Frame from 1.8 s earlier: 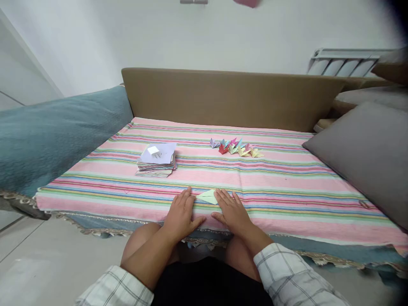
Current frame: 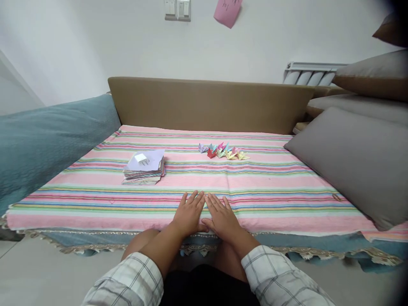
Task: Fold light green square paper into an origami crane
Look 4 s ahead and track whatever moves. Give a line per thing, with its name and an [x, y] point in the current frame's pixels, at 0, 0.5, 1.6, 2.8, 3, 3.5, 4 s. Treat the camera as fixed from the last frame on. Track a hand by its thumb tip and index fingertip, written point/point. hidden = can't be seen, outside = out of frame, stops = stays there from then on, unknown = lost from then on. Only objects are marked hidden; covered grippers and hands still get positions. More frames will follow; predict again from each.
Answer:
left hand: [208, 229]/[207, 198] [201, 229]/[207, 203] [198, 230]/[204, 209] [197, 230]/[204, 208] [196, 230]/[201, 208] [190, 224]/[186, 204] [210, 225]/[202, 198]
right hand: [204, 219]/[204, 198] [204, 221]/[207, 198] [209, 221]/[213, 201] [197, 226]/[197, 198] [197, 225]/[197, 199] [196, 225]/[197, 199] [203, 218]/[205, 196]

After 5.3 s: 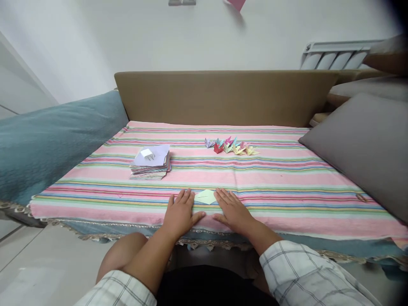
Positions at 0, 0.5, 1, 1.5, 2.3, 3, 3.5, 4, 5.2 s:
left hand: [203, 213]/[197, 192] [216, 222]/[215, 200] [213, 219]/[215, 198] [206, 222]/[204, 198] [208, 205]/[208, 202] [207, 202]/[207, 201] [207, 202]/[206, 203] [206, 201]/[206, 202] [205, 199]/[201, 202]
right hand: [211, 217]/[213, 193] [218, 202]/[215, 194] [202, 219]/[204, 190] unknown

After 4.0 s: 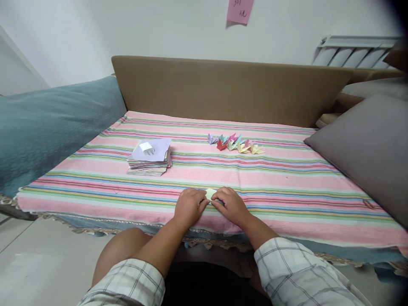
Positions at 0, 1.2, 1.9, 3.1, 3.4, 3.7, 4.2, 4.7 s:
left hand: [208, 200]/[207, 201] [207, 198]/[203, 201] [207, 199]/[202, 202] [203, 198]/[209, 197] [202, 198]/[210, 197] [198, 201]/[206, 200] [194, 200]/[199, 202] [209, 219]/[216, 211]
right hand: [213, 201]/[212, 201] [213, 197]/[216, 201] [213, 198]/[216, 199] [225, 199]/[217, 197] stops

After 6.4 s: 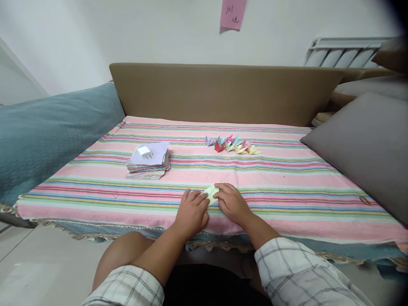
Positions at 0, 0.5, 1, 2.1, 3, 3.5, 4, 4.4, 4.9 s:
left hand: [205, 210]/[212, 202] [207, 203]/[211, 202] [207, 206]/[212, 203] [210, 202]/[209, 203] [208, 200]/[207, 203] [205, 199]/[213, 199] [206, 202]/[214, 202] [206, 204]/[210, 203] [201, 202]/[206, 205]

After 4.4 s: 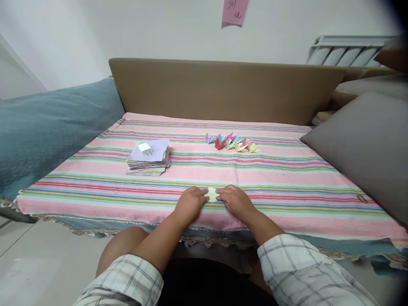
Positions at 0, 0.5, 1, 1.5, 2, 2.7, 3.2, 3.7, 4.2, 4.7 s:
left hand: [206, 200]/[210, 200] [201, 199]/[205, 202] [221, 224]/[222, 198] [212, 221]/[216, 199] [208, 210]/[210, 200] [209, 194]/[208, 194] [209, 196]/[211, 190] [204, 189]/[201, 176] [217, 213]/[218, 196] [217, 213]/[219, 196]
right hand: [223, 198]/[215, 201] [225, 199]/[217, 201] [224, 199]/[215, 200] [226, 200]/[217, 201] [220, 201]/[217, 201] [216, 196]/[215, 195] [218, 193]/[215, 192] [218, 192]/[219, 193] [218, 190]/[219, 191] [221, 191]/[215, 184]

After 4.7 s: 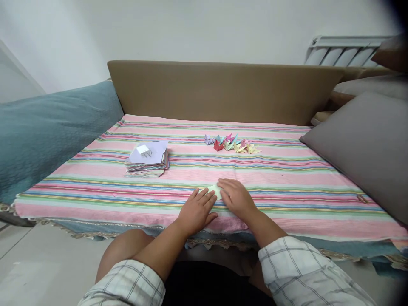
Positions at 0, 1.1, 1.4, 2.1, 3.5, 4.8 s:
left hand: [217, 215]/[219, 198] [216, 214]/[216, 199] [211, 201]/[212, 197] [213, 196]/[210, 195] [211, 194]/[207, 197] [209, 194]/[216, 194]
right hand: [220, 192]/[214, 186] [223, 197]/[217, 194] [219, 198]/[217, 198] [218, 198]/[216, 197] [218, 193]/[220, 197] [226, 200]/[215, 197]

